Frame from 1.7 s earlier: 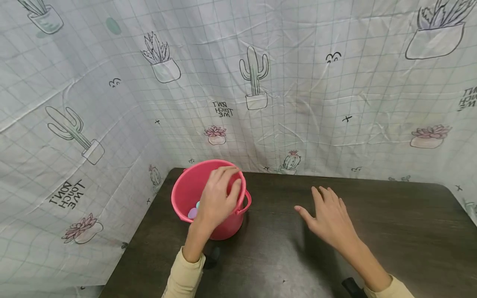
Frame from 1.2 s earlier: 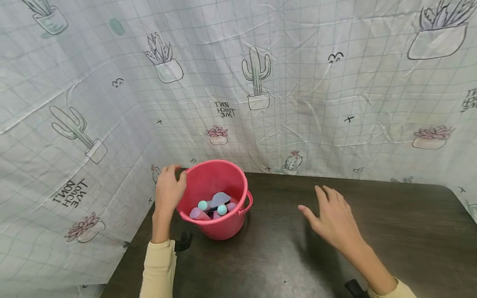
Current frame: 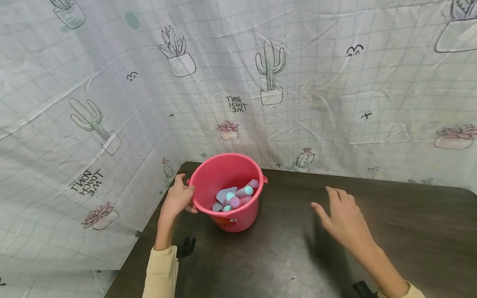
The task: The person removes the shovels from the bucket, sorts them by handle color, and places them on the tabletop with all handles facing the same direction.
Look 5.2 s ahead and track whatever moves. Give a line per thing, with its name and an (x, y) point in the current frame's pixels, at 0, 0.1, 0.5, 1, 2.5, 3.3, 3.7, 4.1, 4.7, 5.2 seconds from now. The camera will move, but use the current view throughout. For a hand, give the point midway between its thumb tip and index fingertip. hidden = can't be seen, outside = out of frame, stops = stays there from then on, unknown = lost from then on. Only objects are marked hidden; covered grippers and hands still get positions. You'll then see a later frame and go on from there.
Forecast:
purple shovel with pink handle: (235, 203) (235, 203) (235, 203) (235, 203) (235, 203) (253, 193) (253, 191) (256, 189) stops
left hand: (198, 179) (199, 182) (201, 177) (210, 171) (211, 176) stops
right hand: (327, 195) (326, 195) (327, 198) (326, 200) (262, 194) (258, 196) (261, 192) (264, 186) (263, 182) (267, 178)

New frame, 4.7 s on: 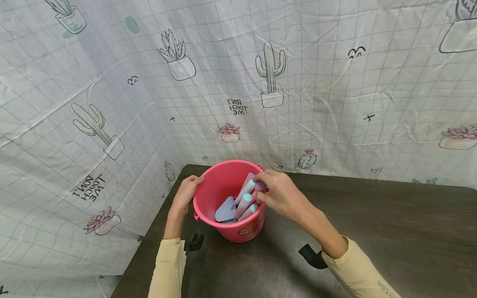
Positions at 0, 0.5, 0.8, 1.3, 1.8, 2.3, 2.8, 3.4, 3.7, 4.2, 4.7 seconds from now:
purple shovel with pink handle: (257, 190) (259, 190) (260, 190) (261, 192) (265, 193) (280, 190) (303, 178) (328, 177) (333, 181) (332, 192) (329, 194)
right hand: (265, 186) (268, 181) (270, 179) (273, 179) (289, 178) (313, 182) (338, 180) (354, 184) (356, 189) (350, 197) (344, 201)

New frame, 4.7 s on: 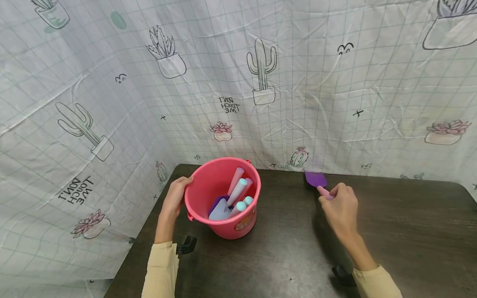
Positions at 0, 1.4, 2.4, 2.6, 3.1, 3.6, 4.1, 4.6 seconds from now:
purple shovel with pink handle: (321, 190) (317, 192) (315, 190) (315, 190) (315, 191) (311, 188) stops
right hand: (336, 196) (325, 203) (323, 207) (323, 207) (325, 206) (325, 196) (318, 186) (309, 181)

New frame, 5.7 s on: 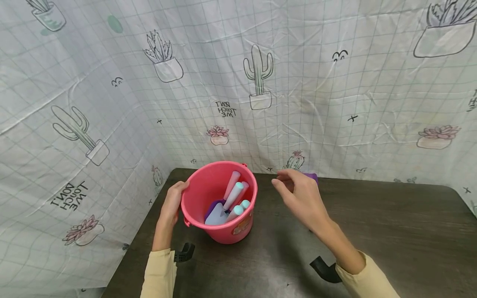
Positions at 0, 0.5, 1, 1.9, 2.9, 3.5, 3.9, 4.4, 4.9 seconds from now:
right hand: (282, 178) (271, 177) (264, 176) (253, 178) (247, 182) (244, 181) (244, 178) stops

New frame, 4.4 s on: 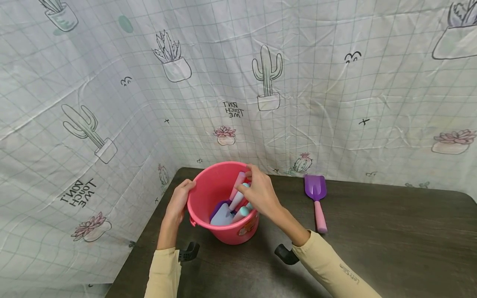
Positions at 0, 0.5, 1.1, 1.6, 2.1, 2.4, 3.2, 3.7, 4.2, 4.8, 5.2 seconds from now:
right hand: (250, 175) (249, 175) (247, 173) (246, 172) (244, 173) (243, 176) (242, 176) (242, 181) (242, 180) (243, 175) (246, 174)

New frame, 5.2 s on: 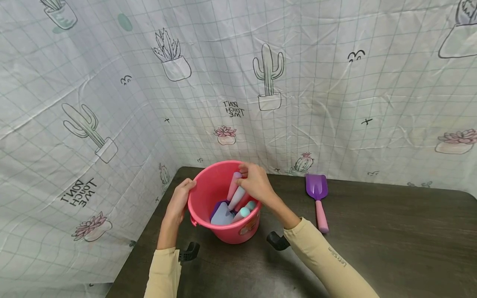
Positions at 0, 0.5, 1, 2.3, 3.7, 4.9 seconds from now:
purple shovel with pink handle: (231, 193) (230, 193) (230, 194) (230, 194) (234, 183) (245, 175)
right hand: (246, 173) (244, 176) (244, 178) (241, 180) (251, 169) (275, 170)

